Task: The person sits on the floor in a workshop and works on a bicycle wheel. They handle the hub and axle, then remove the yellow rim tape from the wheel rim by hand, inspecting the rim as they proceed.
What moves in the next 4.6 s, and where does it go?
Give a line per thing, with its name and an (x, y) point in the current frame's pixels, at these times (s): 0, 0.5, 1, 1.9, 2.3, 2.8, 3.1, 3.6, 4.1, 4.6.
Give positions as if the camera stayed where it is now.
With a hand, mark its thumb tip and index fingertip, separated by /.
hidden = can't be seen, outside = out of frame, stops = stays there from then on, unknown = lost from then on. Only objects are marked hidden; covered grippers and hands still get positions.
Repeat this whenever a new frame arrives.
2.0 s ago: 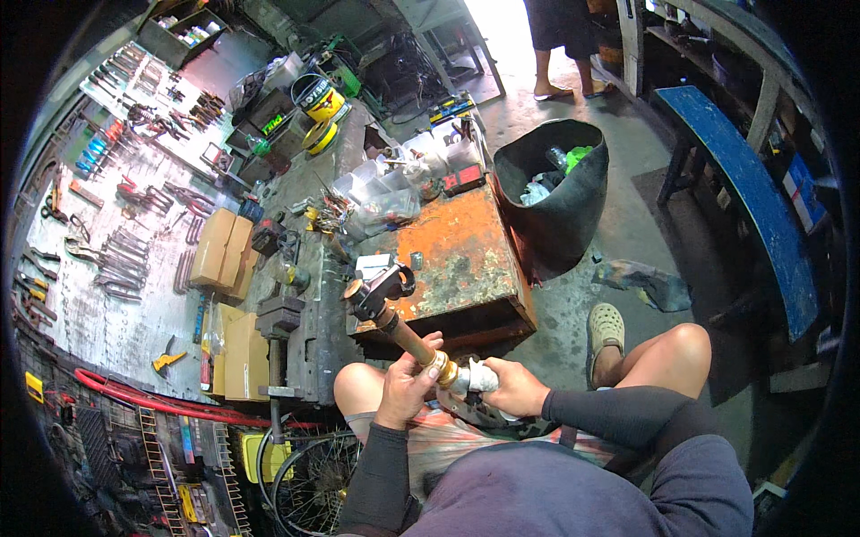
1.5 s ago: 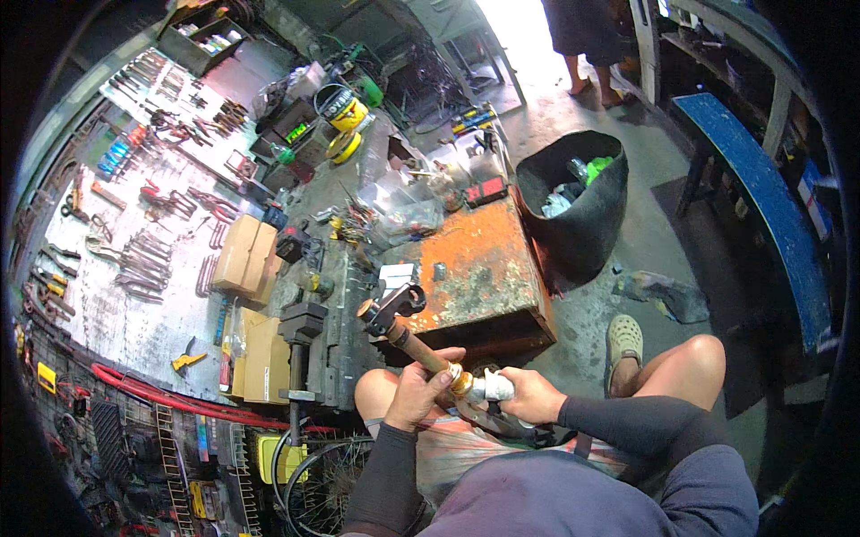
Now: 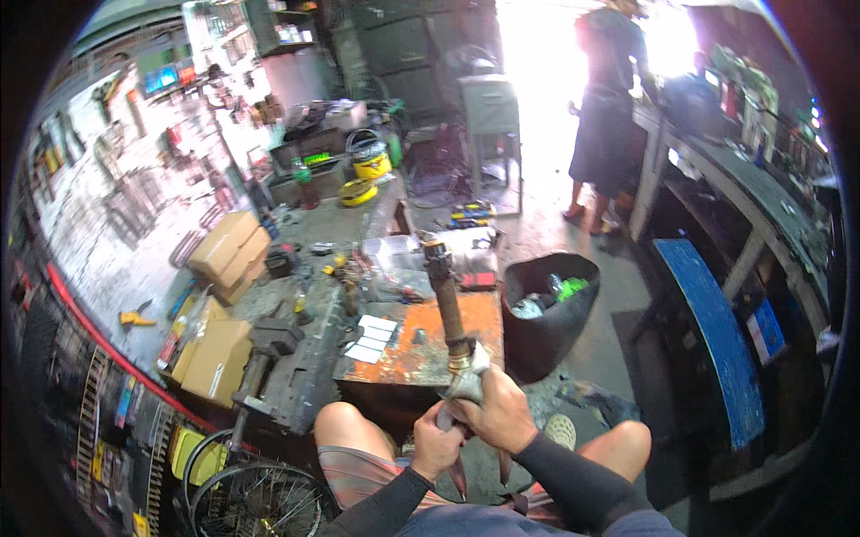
silver bicycle fork with gold headset: (462, 380) (461, 377) (296, 313) (213, 340) (223, 348) stops
dirty white rag: (469, 380) (489, 408) (436, 355) (514, 403) (506, 408) (516, 390) (475, 400) (471, 447) hidden hidden
left hand: (465, 415)/(466, 402) (452, 408)/(451, 376) (294, 384)/(271, 327) (216, 344)/(209, 335) (243, 352)/(223, 345) (316, 369)/(299, 349) (476, 417)/(461, 396) (456, 441)/(488, 437) (336, 491)/(340, 499) (346, 513)/(349, 516)
right hand: (458, 401)/(481, 369) (473, 414)/(474, 386) (425, 355)/(434, 353) (507, 403)/(513, 395) (496, 410)/(505, 403) (513, 369)/(483, 367) (499, 387)/(454, 397) (470, 450)/(457, 428) outside (633, 505)/(634, 513)

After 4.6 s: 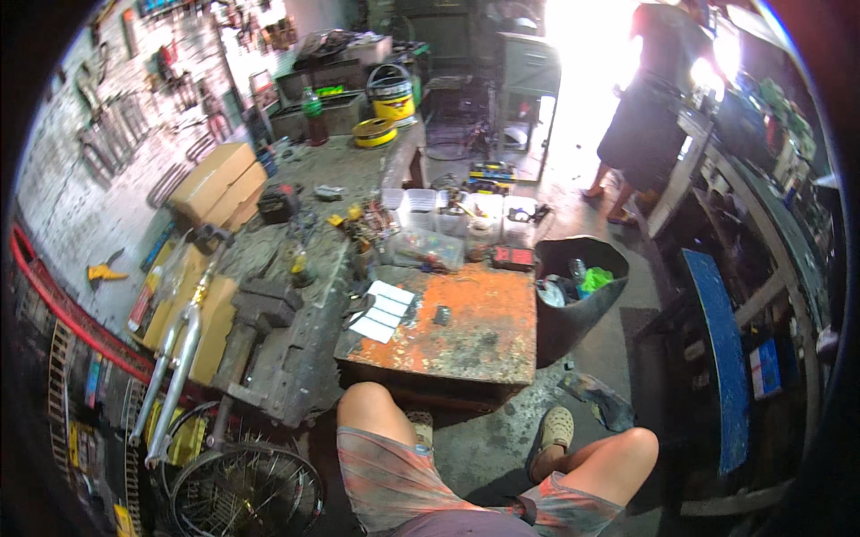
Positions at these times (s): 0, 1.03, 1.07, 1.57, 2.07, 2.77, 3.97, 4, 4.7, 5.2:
dirty white rag: hidden (665, 423) (663, 426) (556, 427) (488, 498) (517, 395) (505, 331) (505, 331) (484, 346) (435, 368)
black bicycle wheel with gold hub: (247, 502) (257, 521) (260, 524) outside outside (398, 285) (457, 264) (459, 265) (460, 255) (439, 256)
left hand: (334, 508)/(337, 509) (212, 498)/(198, 491) (215, 503)/(202, 497) outside/(122, 528) unknown
right hand: (626, 511)/(625, 518) (658, 417)/(662, 404) (654, 420)/(658, 405) (548, 433)/(546, 402) (470, 488)/(456, 422) (526, 366)/(520, 370) (503, 354)/(497, 337) (508, 352)/(504, 334) (477, 361)/(480, 352) (438, 386)/(438, 371)

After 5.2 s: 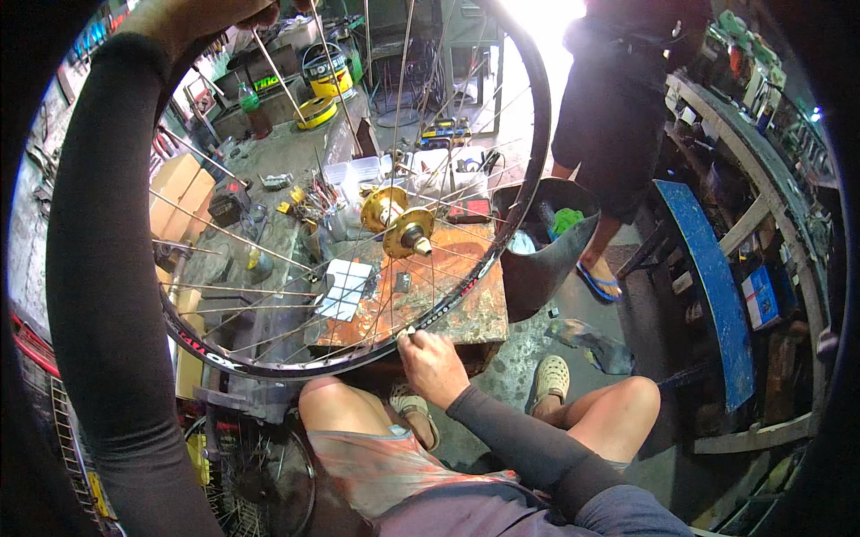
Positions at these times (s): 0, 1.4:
dirty white rag: (407, 337) (494, 400)
right hand: (413, 355)/(410, 339) (498, 407)/(498, 402)

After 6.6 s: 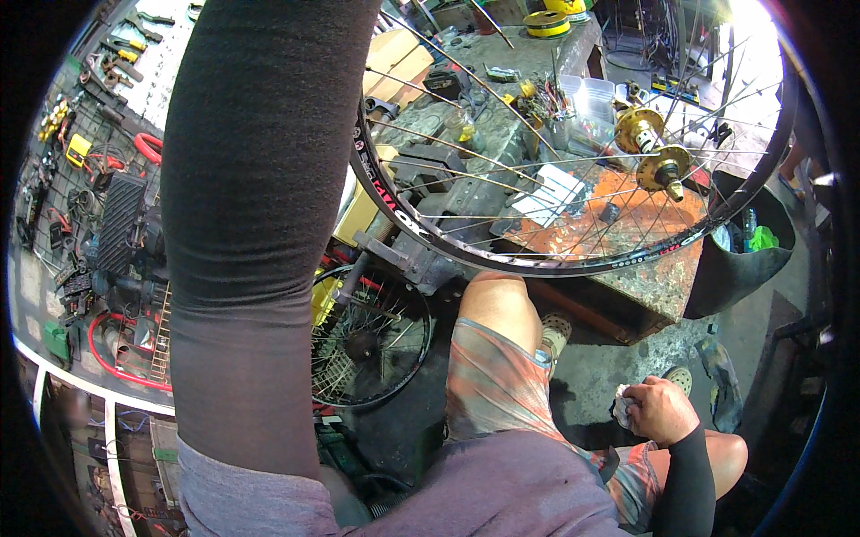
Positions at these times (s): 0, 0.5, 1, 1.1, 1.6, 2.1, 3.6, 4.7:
dirty white rag: (623, 405) (624, 406) (622, 406) (612, 404) (607, 400) (606, 397) (608, 397) (618, 408)
black bicycle wheel with gold hub: hidden hidden (658, 149) (636, 148) (665, 146) (670, 150) (663, 149) (634, 152)
right hand: (634, 411)/(629, 398) (635, 410)/(629, 398) (629, 411)/(624, 400) (627, 411)/(623, 398) (619, 404)/(612, 393) (617, 402)/(613, 391) (615, 406)/(619, 399) (624, 410)/(623, 399)

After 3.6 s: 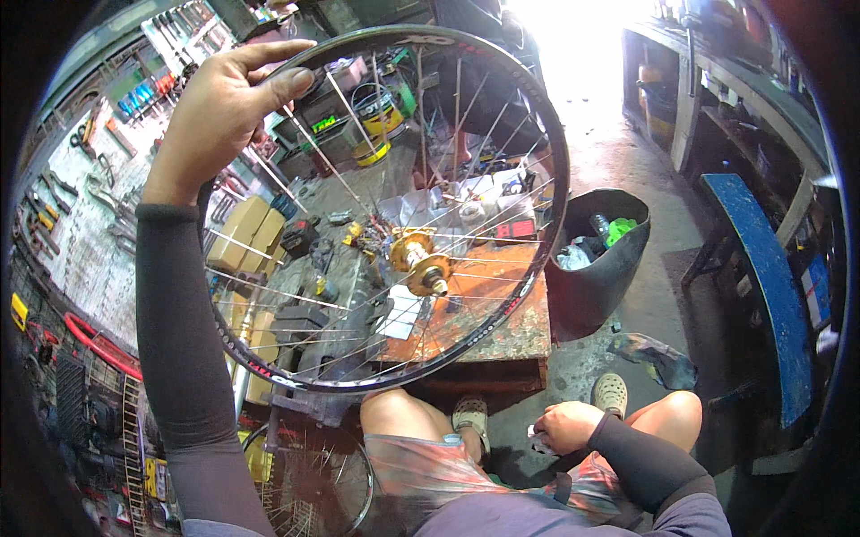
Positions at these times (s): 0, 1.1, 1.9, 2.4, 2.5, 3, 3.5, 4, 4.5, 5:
black bicycle wheel with gold hub: (418, 262) (394, 278) (400, 271) (403, 272) (403, 272) (428, 330) (577, 428) (548, 423) (546, 414) (529, 414)
left hand: (306, 80)/(309, 54) (294, 97)/(296, 71) (279, 113)/(278, 82) (284, 109)/(282, 77) (282, 111)/(277, 76) (274, 176)/(271, 95) (450, 383)/(471, 318) (499, 428)/(498, 394) (513, 429)/(525, 382) (451, 409)/(456, 394)
right hand: (543, 442)/(545, 434) (553, 440)/(549, 432) (541, 433)/(546, 428) (546, 433)/(539, 428) (547, 433)/(538, 429) (544, 428)/(538, 400) (727, 365)/(738, 328) (641, 394)/(643, 381) (581, 413)/(586, 390) (608, 413)/(612, 392)

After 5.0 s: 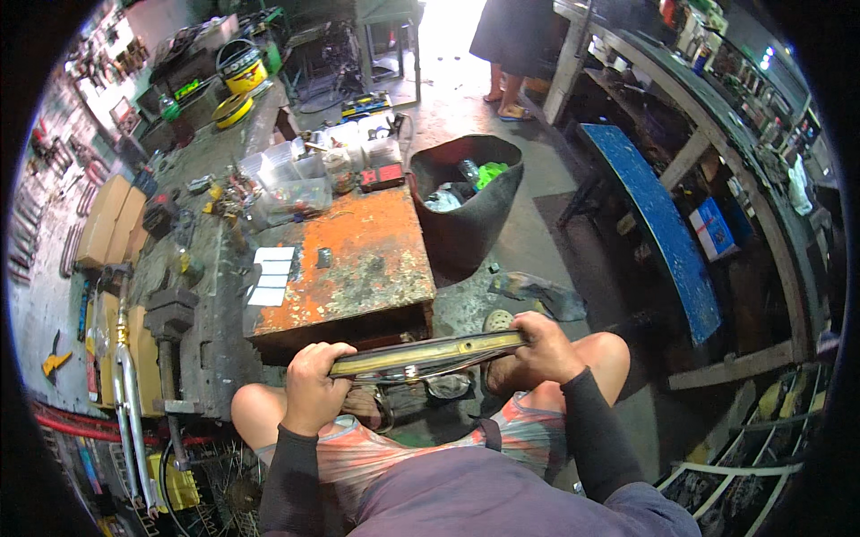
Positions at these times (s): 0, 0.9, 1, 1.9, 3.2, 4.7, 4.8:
black bicycle wheel with gold hub: (430, 362) (419, 363) stops
left hand: (347, 372)/(349, 353) (358, 366)/(359, 356) stops
right hand: (511, 349)/(511, 328) (487, 366)/(457, 358) (484, 365)/(452, 358) (478, 372)/(468, 361) (492, 365)/(459, 353) (477, 365)/(468, 355) (475, 367)/(467, 356)

